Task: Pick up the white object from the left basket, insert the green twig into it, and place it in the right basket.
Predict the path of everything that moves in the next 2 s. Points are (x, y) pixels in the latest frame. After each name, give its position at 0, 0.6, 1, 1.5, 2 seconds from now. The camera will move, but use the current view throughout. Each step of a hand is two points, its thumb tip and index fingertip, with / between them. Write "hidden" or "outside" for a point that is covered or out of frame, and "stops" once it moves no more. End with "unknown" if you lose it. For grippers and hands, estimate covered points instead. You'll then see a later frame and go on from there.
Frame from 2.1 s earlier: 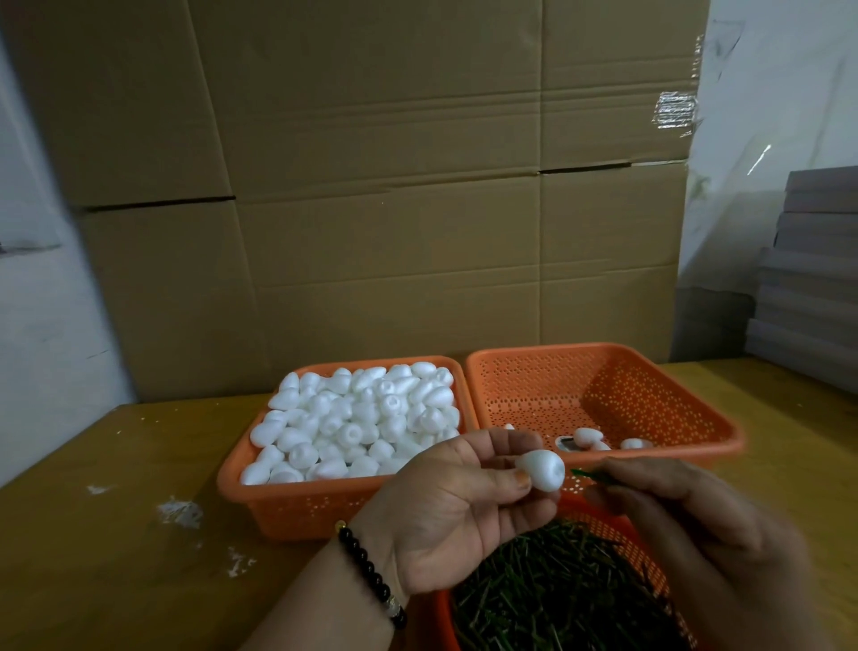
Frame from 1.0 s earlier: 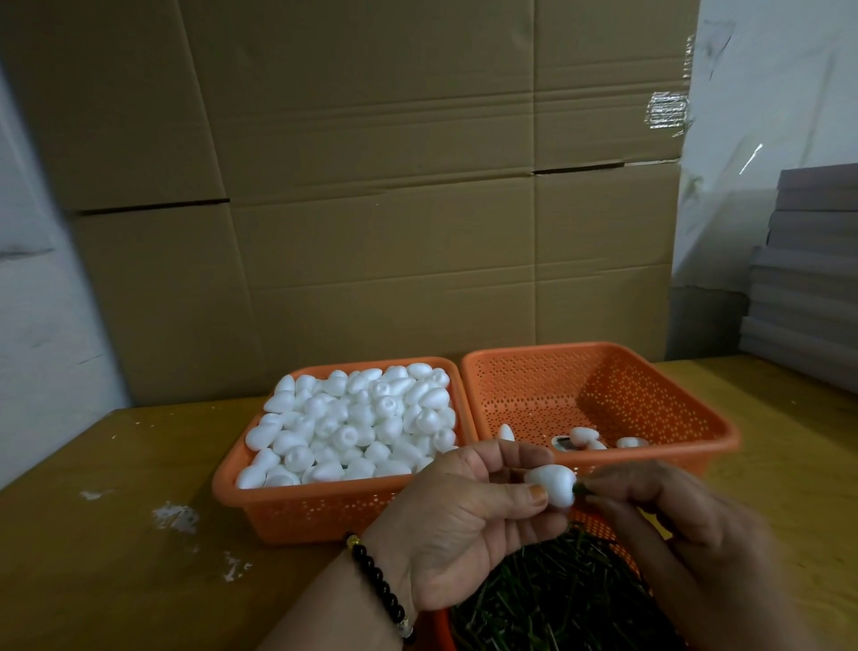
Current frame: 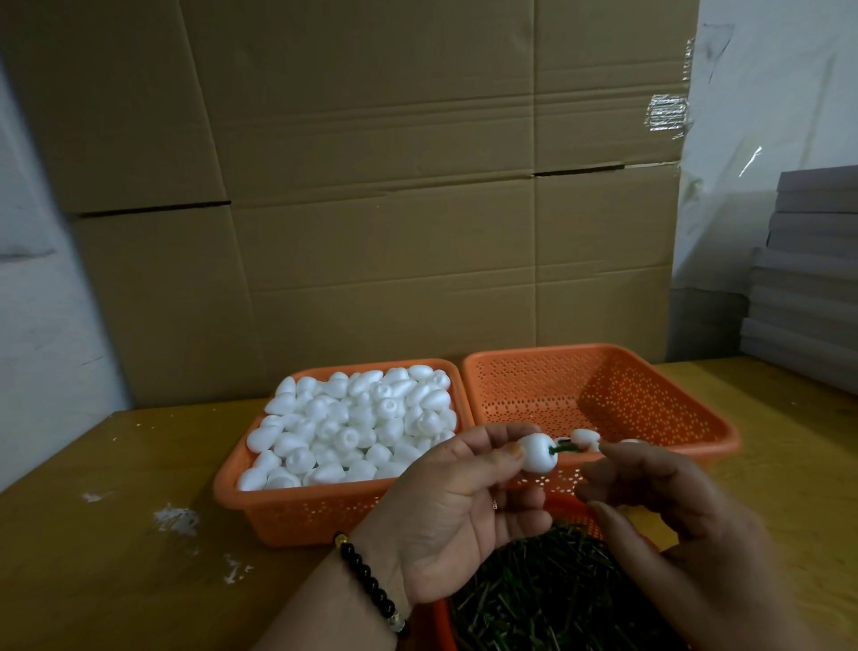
white foam bud: (536, 452) (513, 431) (522, 437) (575, 454) hidden
green twig: (564, 447) (521, 399) (523, 402) (597, 431) hidden
left hand: (536, 457)/(555, 438) (506, 424)/(539, 428) (523, 453)/(530, 429) (568, 490)/(556, 471) (459, 431)/(458, 426)
right hand: (590, 525)/(601, 454) (586, 526)/(583, 469) (585, 521)/(573, 476) (578, 531)/(552, 444) (626, 475)/(616, 407)

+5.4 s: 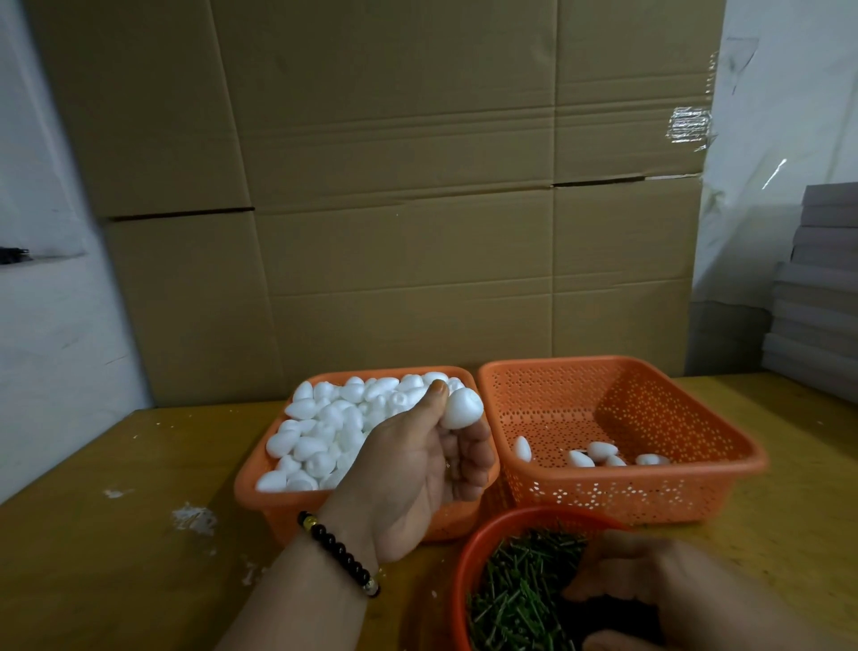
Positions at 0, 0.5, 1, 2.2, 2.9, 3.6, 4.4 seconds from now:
green twig: hidden hidden hidden hidden hidden (580, 536) (598, 497)

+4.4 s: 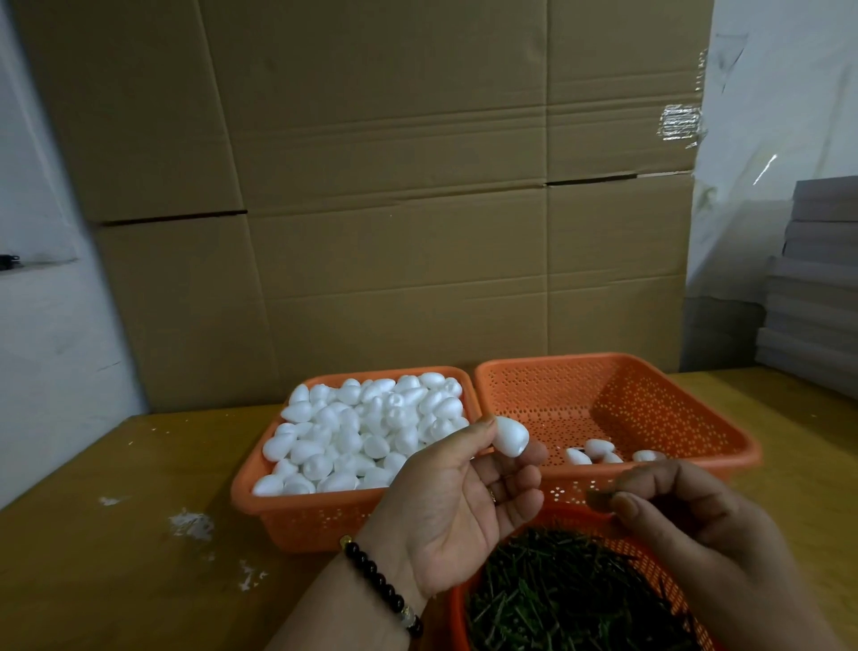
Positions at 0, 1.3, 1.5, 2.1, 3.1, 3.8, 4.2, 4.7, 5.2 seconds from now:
white foam bud: (508, 436) (500, 412) (506, 414) (511, 413) (516, 421) (507, 418) (513, 425) (567, 427) (591, 458)
green twig: (594, 494) (531, 417) (535, 419) (539, 414) (535, 424) (521, 411) (521, 421) (592, 426) hidden
left hand: (506, 423)/(533, 437) (504, 405)/(521, 404) (503, 405)/(524, 408) (510, 403)/(532, 407) (508, 410)/(535, 415) (510, 410)/(537, 410) (499, 397)/(548, 429) (507, 413)/(516, 417) (415, 445)/(412, 479)
right hand: (619, 519)/(610, 515) (541, 428)/(537, 424) (543, 431)/(538, 423) (549, 433)/(547, 421) (543, 433)/(541, 424) (529, 452)/(534, 391) (522, 462)/(523, 396) (560, 437)/(563, 408) (587, 422)/(573, 395)

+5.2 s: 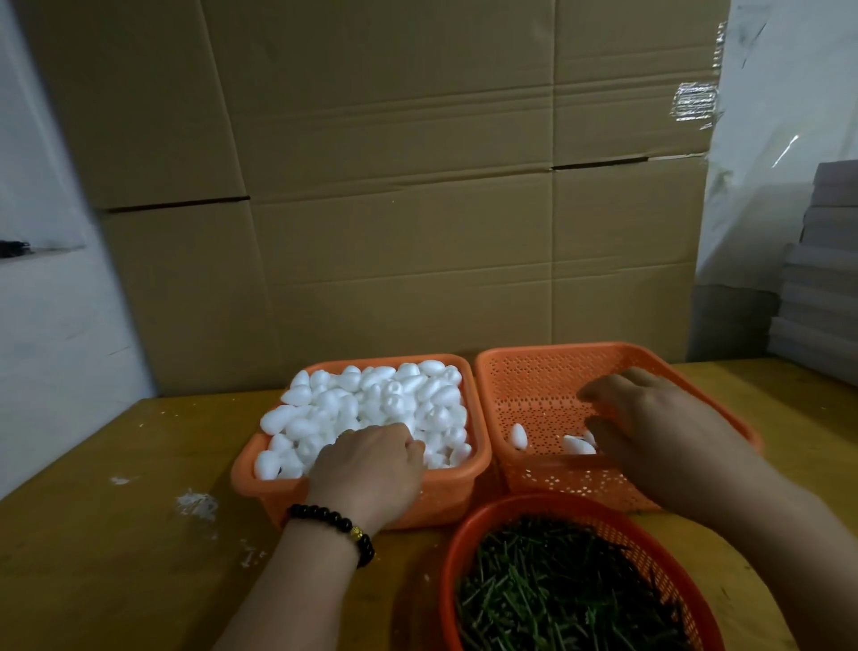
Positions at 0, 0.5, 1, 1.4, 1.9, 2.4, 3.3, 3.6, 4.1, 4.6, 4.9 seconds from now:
white foam bud: hidden hidden hidden (461, 415) (493, 443) (476, 448) (486, 455) (477, 452) (492, 460) (510, 470) (524, 480)
left hand: (411, 433)/(408, 465) (432, 431)/(439, 398) (450, 415)/(450, 396) (471, 409)/(479, 398) (492, 429)/(510, 434) (470, 431)/(507, 437) (480, 448)/(513, 447) (468, 446)/(511, 443) (493, 461)/(517, 448) (523, 492)/(524, 447) (528, 508)/(526, 457)

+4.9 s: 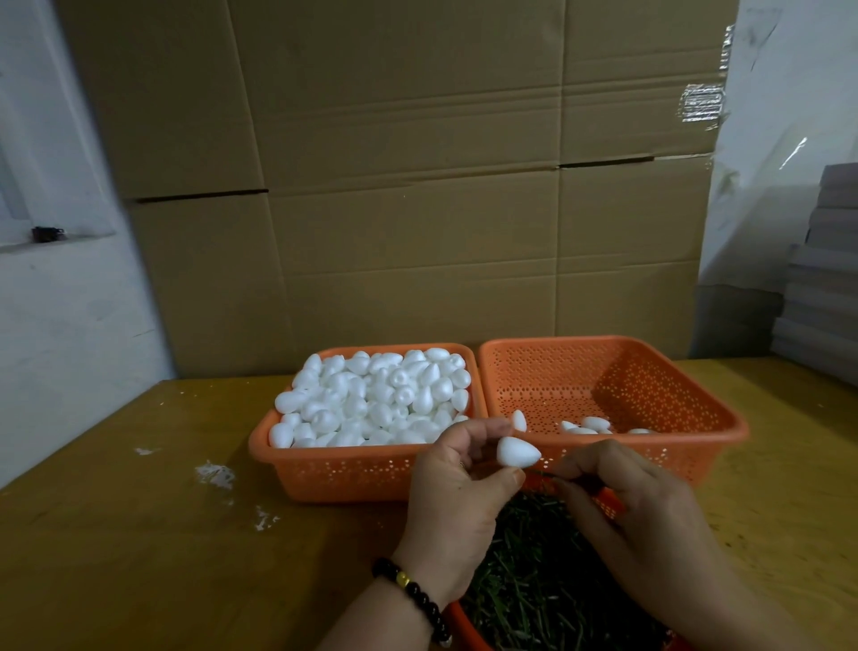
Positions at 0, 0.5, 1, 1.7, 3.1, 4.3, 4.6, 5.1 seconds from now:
white foam bud: (517, 452) (513, 438) (496, 440) (513, 447) (521, 456) stops
left hand: (521, 478)/(520, 431) (518, 441)/(525, 408) (499, 445)/(501, 415) (511, 442)/(518, 439) (526, 455)/(529, 446) (523, 450)/(532, 444) (522, 450)/(529, 443) (522, 448)/(528, 438)
right hand: (559, 492)/(557, 478) (566, 478)/(568, 469) (563, 481)/(557, 444) (565, 476)/(564, 466) (550, 474)/(557, 474) (544, 469)/(549, 471) (549, 473)/(547, 469) (543, 475)/(544, 463)

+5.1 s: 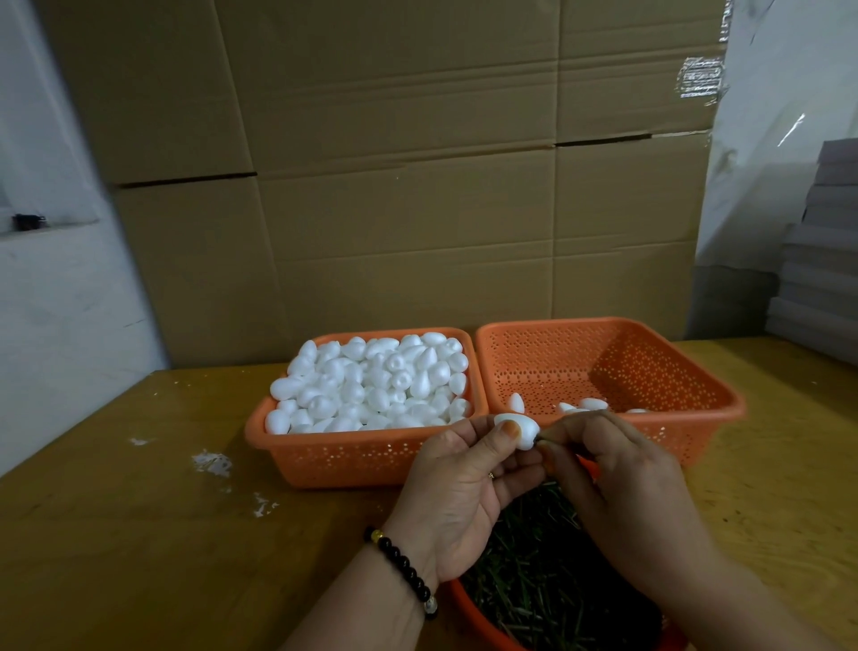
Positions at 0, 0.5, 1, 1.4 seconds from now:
left hand: (522, 428)/(528, 419) (523, 431)/(525, 408) (516, 432)/(526, 401) (523, 436)/(526, 409)
right hand: (543, 455)/(544, 443) (543, 467)/(551, 441) (543, 472)/(553, 449) (549, 461)/(554, 454)

